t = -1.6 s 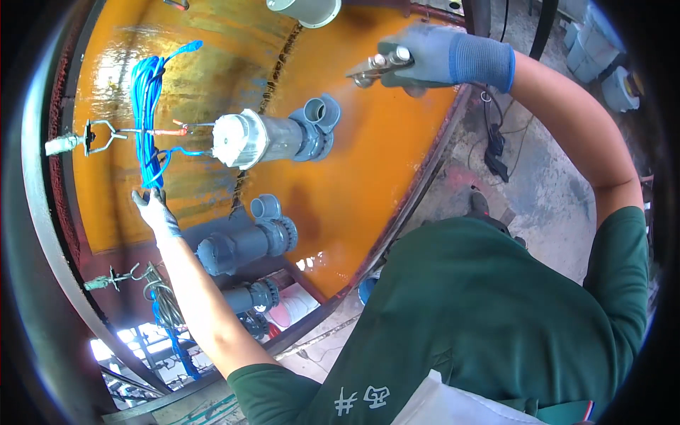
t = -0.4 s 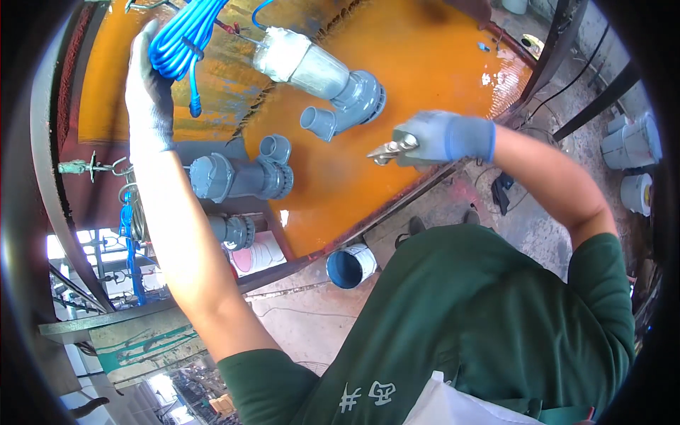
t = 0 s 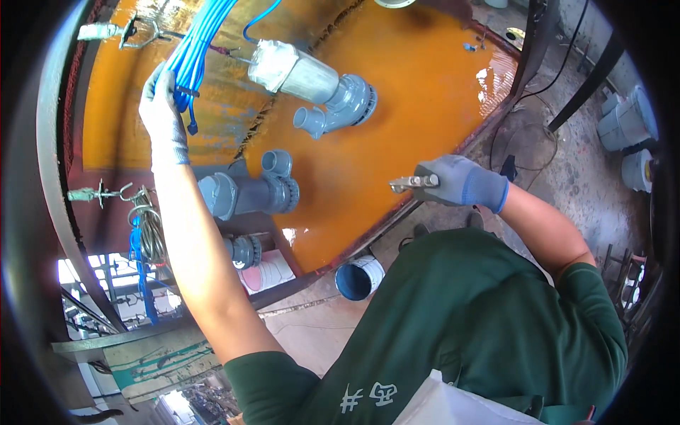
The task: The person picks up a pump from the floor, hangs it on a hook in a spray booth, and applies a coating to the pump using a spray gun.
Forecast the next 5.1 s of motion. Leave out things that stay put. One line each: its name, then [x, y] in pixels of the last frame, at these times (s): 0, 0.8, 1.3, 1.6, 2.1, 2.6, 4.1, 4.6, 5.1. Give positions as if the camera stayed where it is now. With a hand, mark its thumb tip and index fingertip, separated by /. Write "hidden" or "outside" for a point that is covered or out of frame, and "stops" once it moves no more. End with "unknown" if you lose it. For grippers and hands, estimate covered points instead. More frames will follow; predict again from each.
metal spray gun: [414, 184] [430, 111] [437, 78] [444, 136] [477, 110] [458, 143] [451, 163] [471, 158] [496, 143]
grey pump with coiled blue cord: [312, 83] [311, 87] [331, 81] [347, 74] [353, 73] [364, 76] [413, 75] [384, 85] [368, 83]
left hand: [168, 70]/[170, 65] [169, 72]/[167, 68] [143, 84]/[136, 77] [198, 55]/[193, 32] [193, 51]/[200, 38] [191, 59]/[198, 46] [172, 117]/[167, 105] [147, 138]/[149, 131] [161, 121]/[159, 119]
right hand: [420, 189]/[425, 176] [432, 120]/[440, 117] [432, 97]/[439, 95] [449, 147]/[448, 143] [470, 125]/[465, 120] [463, 154]/[460, 147] [451, 169]/[452, 164] [472, 165]/[473, 165] [491, 172]/[491, 163]

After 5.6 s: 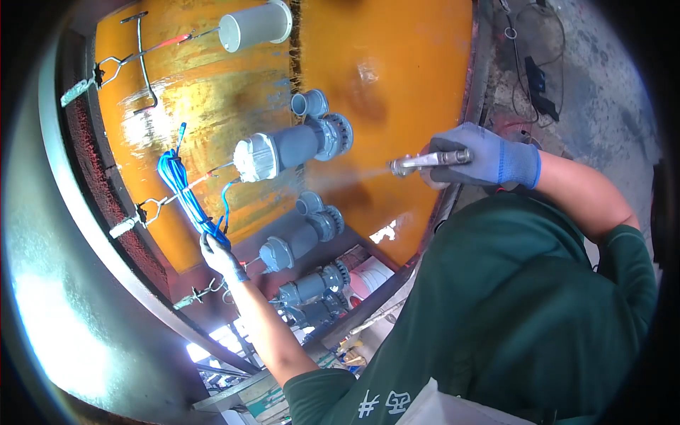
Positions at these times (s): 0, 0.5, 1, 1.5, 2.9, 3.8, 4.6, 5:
metal spray gun: [430, 161] [428, 141] [408, 154] [413, 151] [400, 164] [401, 123] [383, 121] [363, 145]
grey pump with coiled blue cord: [292, 147] [296, 156] [284, 158] [284, 158] [284, 158] [280, 159] [273, 156] [269, 155]
left hand: [207, 236]/[204, 232] [203, 235]/[199, 233] [336, 255]/[331, 253] [428, 275]/[429, 275] [325, 257]/[326, 252] [170, 216]/[163, 207] unknown
right hand: [435, 167]/[440, 159] [433, 155]/[435, 148] [420, 169]/[423, 154] [419, 157]/[423, 144] [408, 169]/[409, 157] [400, 139]/[406, 132] [388, 152]/[394, 139] [369, 163]/[372, 147]

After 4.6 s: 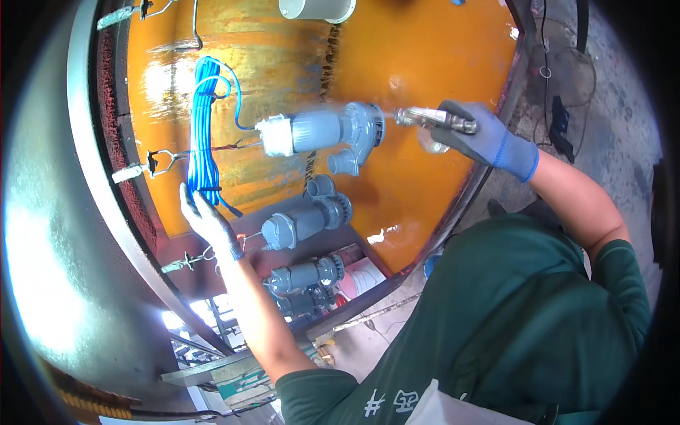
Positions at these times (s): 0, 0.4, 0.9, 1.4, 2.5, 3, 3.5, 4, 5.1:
metal spray gun: [433, 120] [413, 137] [406, 188] [426, 185] [425, 89] [389, 122] [382, 88] [334, 61] [310, 149]
grey pump with coiled blue cord: [317, 128] [315, 125] [314, 132] [315, 137] [314, 127] [297, 144] [301, 139] [318, 132] [318, 132]
right hand: [434, 150]/[439, 139] [416, 156]/[421, 141] [413, 192]/[417, 176] [433, 192]/[438, 178] [423, 115]/[429, 108] [398, 136]/[396, 115] [392, 105]/[391, 91] [360, 86]/[361, 69] [314, 157]/[320, 138]

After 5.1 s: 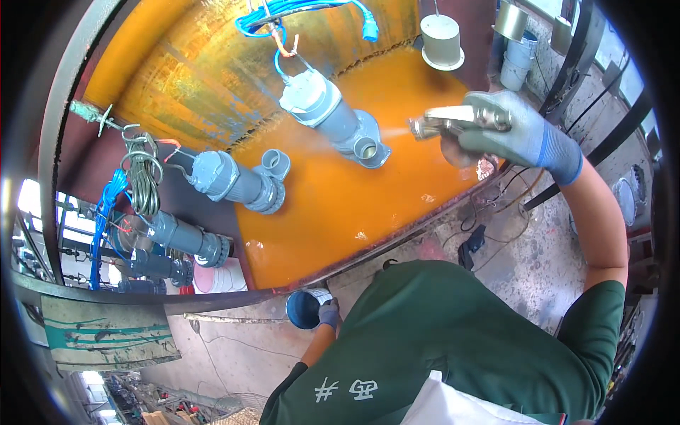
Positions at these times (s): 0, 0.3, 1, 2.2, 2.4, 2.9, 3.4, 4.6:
metal spray gun: [455, 122] [458, 105] [443, 73] [489, 84] [498, 69] [475, 64] [481, 52] [488, 49]
left hand: [334, 298]/[335, 304] [331, 300]/[330, 305] [335, 299]/[333, 305] [336, 306]/[335, 309] [337, 307]/[333, 310] [340, 309]/[337, 312] [338, 307]/[338, 312] [204, 97]/[199, 79]
right hand: [465, 131]/[465, 124] [465, 124]/[470, 116] [445, 93]/[445, 89] [492, 102]/[484, 89] [502, 92]/[489, 74] [480, 85]/[472, 76] [488, 76]/[475, 61] [501, 80]/[488, 69]

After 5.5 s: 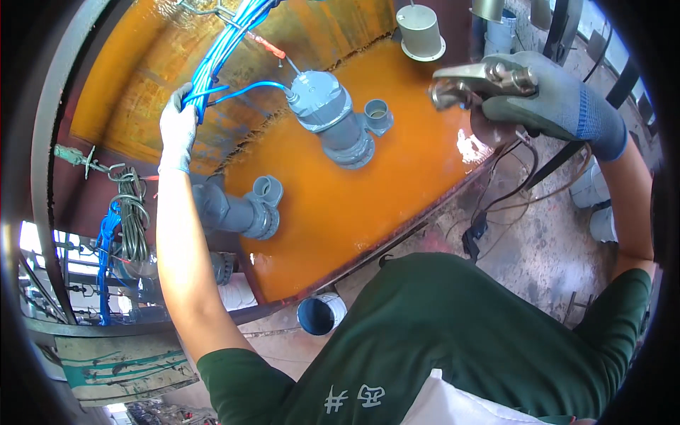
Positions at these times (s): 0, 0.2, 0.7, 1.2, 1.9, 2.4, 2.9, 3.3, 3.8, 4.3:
metal spray gun: [478, 85] [500, 77] [486, 116] [467, 39] [457, 138] [449, 172] [468, 234] [512, 281] [482, 254] [460, 99]
grey pump with coiled blue cord: [336, 123] [337, 122] [320, 126] [323, 121] stops
left hand: [193, 99]/[193, 83] [192, 98]/[192, 80] [185, 90]/[178, 71] [250, 211]/[251, 204] [338, 323]/[339, 324] [346, 300]/[345, 297] [357, 314]/[344, 305] [350, 325]/[349, 324] [325, 345]/[327, 347] [339, 348]/[341, 350]
right hand: [489, 104]/[478, 81] [500, 102]/[494, 91] [487, 139]/[486, 131] [470, 78]/[455, 59] [466, 152]/[473, 140] [455, 187]/[456, 179] [464, 240]/[464, 234] [513, 288]/[515, 288] [483, 263]/[487, 257] [458, 101]/[458, 112]

